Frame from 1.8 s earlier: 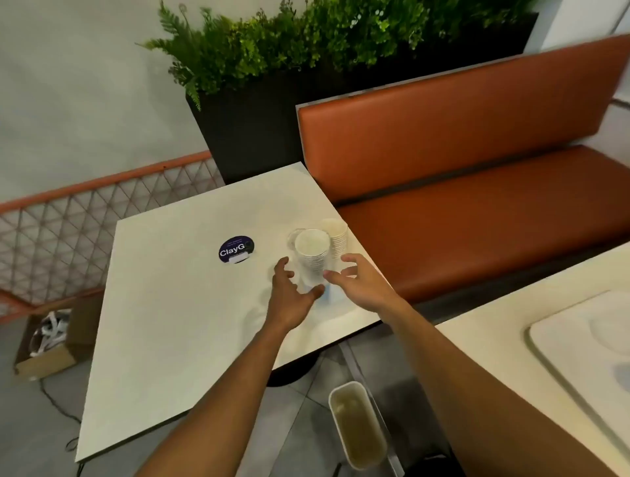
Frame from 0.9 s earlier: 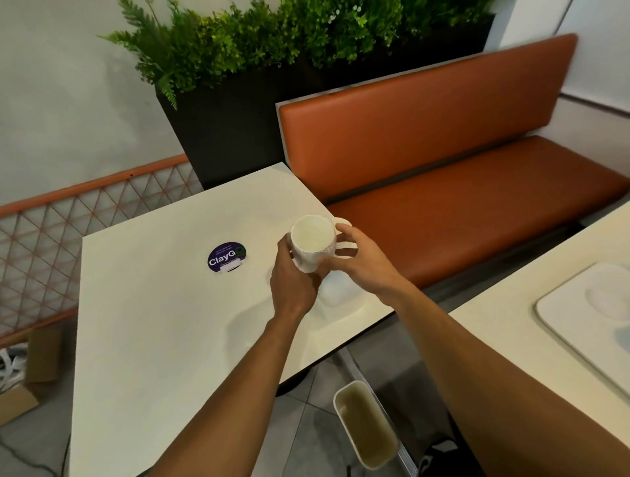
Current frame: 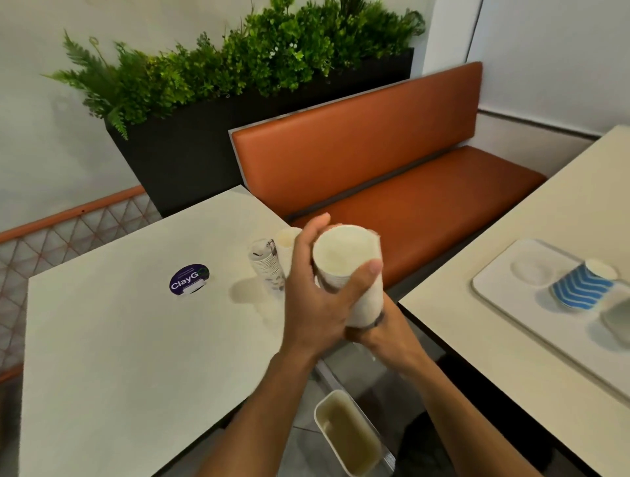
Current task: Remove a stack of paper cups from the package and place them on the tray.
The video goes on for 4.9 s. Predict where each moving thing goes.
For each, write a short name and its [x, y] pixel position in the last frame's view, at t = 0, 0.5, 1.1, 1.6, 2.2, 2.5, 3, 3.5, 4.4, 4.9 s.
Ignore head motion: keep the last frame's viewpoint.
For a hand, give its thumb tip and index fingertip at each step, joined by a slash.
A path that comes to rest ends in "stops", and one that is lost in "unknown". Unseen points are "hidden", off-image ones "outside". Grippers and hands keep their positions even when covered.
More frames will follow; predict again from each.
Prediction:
stack of blue zigzag paper cups: [351, 275] [430, 310] [536, 349] outside outside outside outside outside outside outside
clear plastic sleeve: [363, 295] [428, 323] [528, 351] [621, 401] outside outside outside outside outside outside
left hand: [381, 264]/[326, 216] [479, 335]/[415, 270] [594, 321]/[518, 258] outside/[610, 357] outside outside outside outside outside/[590, 460] [629, 459]/[586, 404]
right hand: [336, 333]/[347, 286] [399, 350]/[411, 307] [479, 406]/[487, 367] [576, 452]/[587, 398] [568, 460]/[582, 415] [587, 468]/[609, 451] outside/[616, 442] outside outside outside

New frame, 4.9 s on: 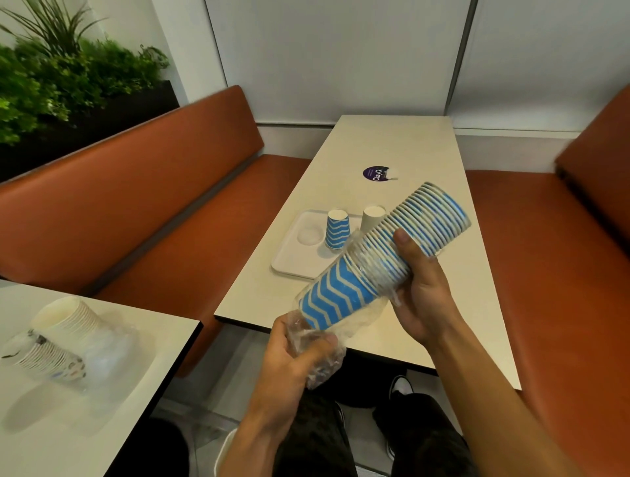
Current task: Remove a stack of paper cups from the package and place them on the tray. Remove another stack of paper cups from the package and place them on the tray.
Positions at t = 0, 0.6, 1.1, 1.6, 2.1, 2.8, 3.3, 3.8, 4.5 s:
stack of blue zigzag paper cups: [382, 258] [389, 244] [378, 249] [373, 243] [363, 225] [317, 255] [314, 264] stops
clear plastic sleeve: [345, 305] [334, 316] [329, 323] [313, 317] [274, 327] [241, 336] [255, 337] [281, 334] [136, 379]
left hand: [337, 337]/[317, 316] [303, 314]/[317, 297] [319, 310]/[322, 300] [296, 312]/[304, 294] [264, 334]/[271, 312] [244, 351]/[242, 333] [265, 351]/[263, 335] [264, 331]/[221, 294] [45, 361]/[74, 368]
right hand: [396, 233]/[380, 223] [374, 257]/[365, 230] [352, 273]/[358, 233] [343, 271]/[347, 241] [330, 251]/[345, 226] [297, 288]/[320, 247] [300, 314]/[308, 306] [300, 352]/[293, 334] [236, 343]/[243, 347]

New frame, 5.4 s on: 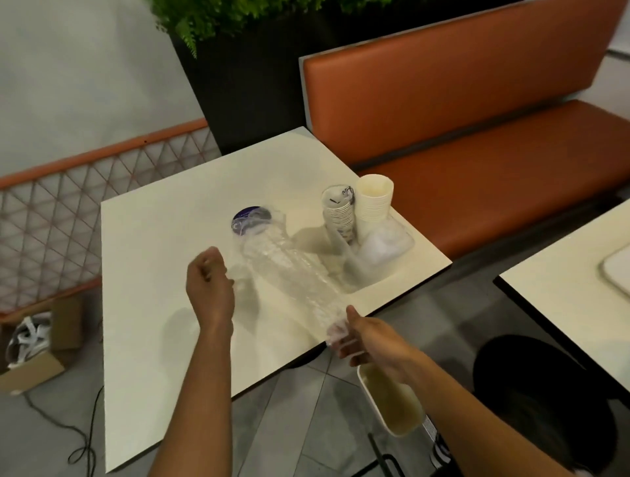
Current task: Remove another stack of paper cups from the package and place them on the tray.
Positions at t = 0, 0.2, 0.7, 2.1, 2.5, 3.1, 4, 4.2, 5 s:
clear plastic sleeve: [292, 275] [273, 283] [251, 282] [241, 264] [241, 264] [241, 264] [241, 264] [241, 264] hidden
stack of white paper cups: [373, 205] [373, 205] [373, 205] [379, 180] [408, 137] [605, 269] outside outside outside
knotted clear plastic sleeve: [372, 216] [372, 216] [372, 216] [382, 192] [419, 152] outside outside outside outside
left hand: [214, 250]/[216, 254] [264, 286]/[265, 295] [268, 277]/[253, 289] [393, 182]/[373, 142] [426, 142]/[396, 81] outside/[625, 194] outside outside outside
right hand: [348, 305]/[334, 334] [327, 306]/[320, 333] [335, 285]/[342, 297] [404, 194]/[405, 153] [395, 193]/[422, 149] [541, 315]/[594, 267] outside outside outside

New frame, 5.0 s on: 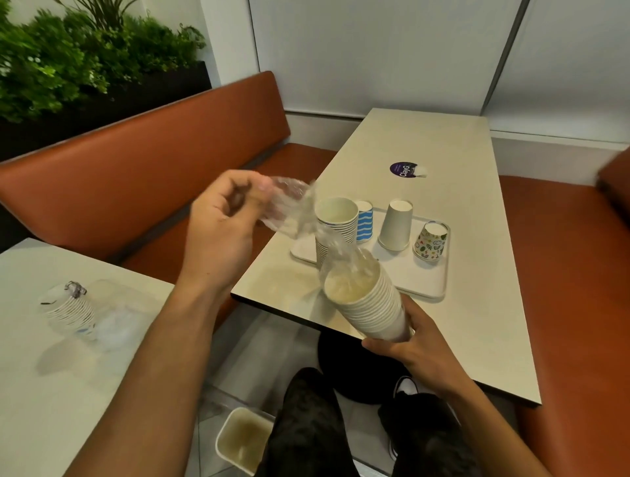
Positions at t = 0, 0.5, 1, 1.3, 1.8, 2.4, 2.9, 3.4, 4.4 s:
stack of white paper cups: [370, 300] [380, 298] [357, 288] [364, 274] [372, 279] [395, 268] [405, 264] [419, 273] [413, 256]
knotted clear plastic sleeve: [335, 251] [300, 242] [303, 207] [337, 185] [342, 186] [411, 174] [425, 169] [456, 176] [428, 170]
left hand: [267, 183]/[274, 187] [155, 171]/[159, 166] [358, 278]/[317, 231] [378, 266]/[346, 230] [393, 288]/[363, 244] [410, 317]/[391, 270] [418, 310]/[402, 266] [427, 324]/[409, 283] [432, 310]/[396, 270]
right hand: [364, 348]/[375, 294] [380, 350]/[390, 299] [353, 342]/[365, 298] [352, 339]/[362, 304] [354, 341]/[366, 302] [431, 264]/[411, 232] [390, 248]/[395, 223] [453, 211]/[426, 191] [392, 283]/[379, 255]

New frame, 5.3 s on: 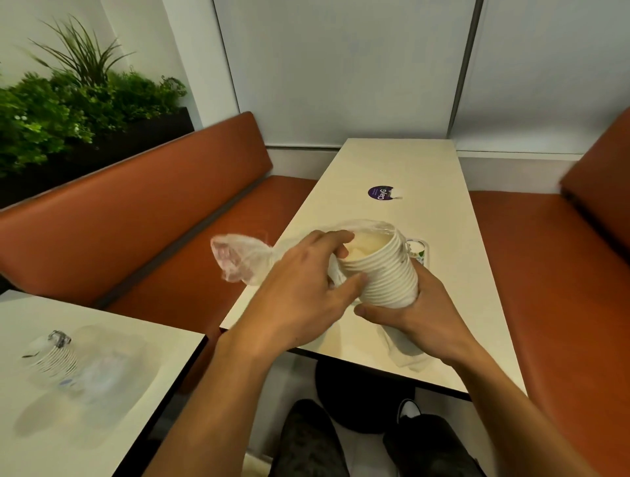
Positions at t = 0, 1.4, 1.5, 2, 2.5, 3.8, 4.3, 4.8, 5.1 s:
stack of white paper cups: [382, 270] [362, 310] [360, 315] [369, 302] [359, 302] [366, 287] [376, 288] [376, 294] [354, 281]
knotted clear plastic sleeve: [340, 261] [382, 352] [378, 355] [391, 364] [393, 375] [377, 336] [387, 342] [390, 340] [384, 321]
left hand: [367, 271]/[359, 230] [375, 309]/[358, 269] [373, 304]/[362, 275] [360, 289]/[351, 269] [354, 279]/[342, 259] [405, 334]/[377, 300] [411, 338]/[390, 303] [390, 322]/[366, 280] [369, 303]/[351, 272]
right hand: [355, 314]/[375, 262] [355, 362]/[361, 291] [355, 367]/[357, 279] [357, 356]/[378, 291] [357, 369]/[364, 290] [376, 360]/[355, 318] [382, 311]/[365, 306] [381, 334]/[381, 297] [408, 314]/[396, 305]

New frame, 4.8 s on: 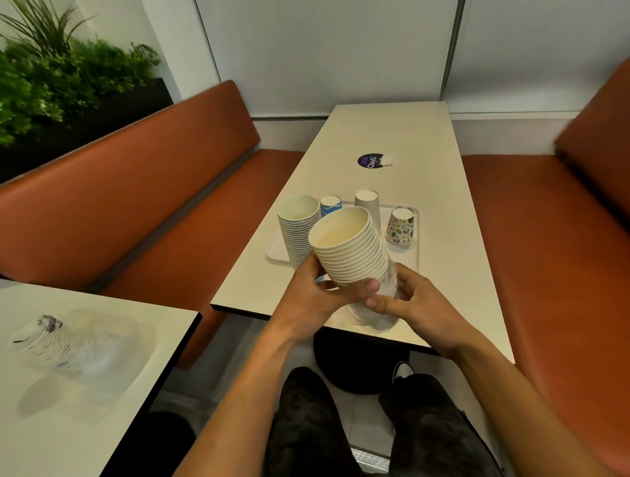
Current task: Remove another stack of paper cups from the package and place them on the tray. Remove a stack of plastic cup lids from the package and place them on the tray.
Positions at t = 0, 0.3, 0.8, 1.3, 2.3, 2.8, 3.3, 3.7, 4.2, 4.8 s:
stack of white paper cups: [354, 259] [330, 246] [321, 247] [332, 248] [311, 224] [346, 250] [358, 250] stops
knotted clear plastic sleeve: [374, 306] [368, 287] [362, 287] [360, 294] [381, 306] [425, 298] [430, 303] [422, 313] [367, 332] [248, 332]
left hand: [374, 288]/[350, 248] [351, 270]/[333, 240] [343, 265]/[318, 236] [354, 266]/[323, 233] [342, 243]/[304, 212] [370, 273]/[331, 234] [378, 271]/[339, 241] [374, 304]/[341, 273] [346, 318]/[345, 318] [147, 308]/[146, 297]
right hand: [365, 300]/[365, 264] [391, 279]/[382, 272] [390, 292]/[394, 283] [375, 286]/[384, 232] [371, 307]/[374, 280] [437, 287]/[432, 268] [435, 287]/[430, 271] [419, 291]/[418, 276] [353, 276]/[355, 274] [262, 343]/[254, 302]

